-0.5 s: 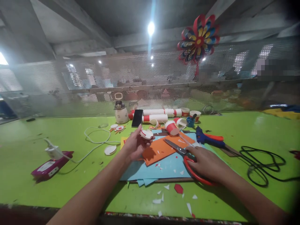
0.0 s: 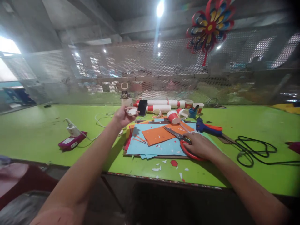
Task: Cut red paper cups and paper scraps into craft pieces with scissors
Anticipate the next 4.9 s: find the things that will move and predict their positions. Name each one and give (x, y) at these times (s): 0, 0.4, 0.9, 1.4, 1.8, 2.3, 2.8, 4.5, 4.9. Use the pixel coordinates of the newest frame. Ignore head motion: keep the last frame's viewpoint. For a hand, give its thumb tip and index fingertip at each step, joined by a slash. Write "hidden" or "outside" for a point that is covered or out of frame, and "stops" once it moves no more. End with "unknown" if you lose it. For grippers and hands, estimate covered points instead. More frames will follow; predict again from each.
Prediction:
white paper cup bottom: (132, 112) (113, 123) (116, 139) stops
left hand: (132, 106)/(137, 108) (121, 127)/(119, 121) (118, 139)/(116, 136) (123, 141)/(117, 131) (118, 129)/(116, 125) (152, 116)/(151, 114) unknown

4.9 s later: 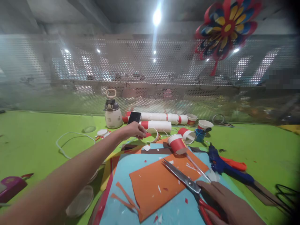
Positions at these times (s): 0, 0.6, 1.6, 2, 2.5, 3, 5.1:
red and yellow handled scissors: (197, 190) (227, 199) (215, 191) (210, 187) (213, 188) (216, 202) outside
small red paper piece: (147, 134) (179, 187) (197, 208) (197, 209) (199, 206) (197, 210) (158, 174)
small red paper scrap: hidden hidden (177, 202) (173, 196) hidden hidden hidden
left hand: (148, 136)/(147, 136) (183, 194)/(176, 189) (182, 210)/(178, 198) (173, 204)/(173, 193) (170, 189)/(169, 183) outside (162, 175)/(161, 182)
right hand: (206, 205)/(194, 185) (218, 208)/(208, 183) (202, 202)/(201, 195) (201, 202)/(192, 181) (203, 200)/(194, 179) (201, 216)/(194, 186) outside

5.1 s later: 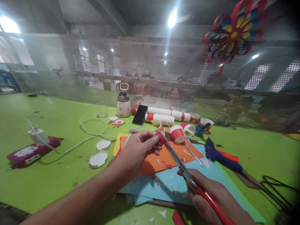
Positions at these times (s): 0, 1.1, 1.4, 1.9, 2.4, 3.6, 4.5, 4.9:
red and yellow handled scissors: (191, 182) (191, 184) (191, 184) (190, 184) (190, 183) (187, 184) (192, 177) (193, 171)
small red paper piece: (159, 136) (160, 137) (160, 138) (160, 138) (159, 138) (160, 142) (158, 150) (160, 158)
left hand: (162, 136)/(161, 141) (161, 138)/(161, 143) (161, 138)/(161, 144) (162, 138)/(160, 144) (161, 138)/(160, 145) (161, 139)/(159, 145) (159, 147)/(157, 149) (166, 156)/(161, 157)
right hand: (187, 194)/(175, 177) (185, 193)/(177, 183) (185, 192)/(176, 180) (184, 192)/(175, 180) (182, 192)/(175, 180) (184, 184)/(172, 188) (190, 171)/(194, 203) (183, 168)/(194, 185)

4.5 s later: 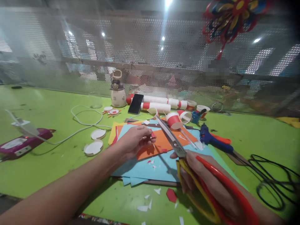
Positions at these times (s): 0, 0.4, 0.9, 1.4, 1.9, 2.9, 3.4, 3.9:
red and yellow handled scissors: (185, 157) (187, 153) (187, 154) (192, 146) (190, 146) (186, 162) (189, 155) (193, 149)
small red paper piece: (153, 136) (155, 144) (151, 139) (164, 141) (162, 141) (147, 120) (146, 117) (159, 127)
left hand: (154, 133)/(151, 135) (160, 141)/(155, 142) (156, 137)/(151, 138) (165, 146)/(164, 143) (165, 139)/(161, 140) (145, 117)/(144, 119) (144, 115)/(143, 118) (157, 125)/(157, 129)
right hand: (183, 152)/(186, 181) (176, 151)/(187, 165) (175, 155)/(183, 163) (183, 153)/(180, 150) (184, 153)/(185, 167) (179, 166)/(177, 168) unknown

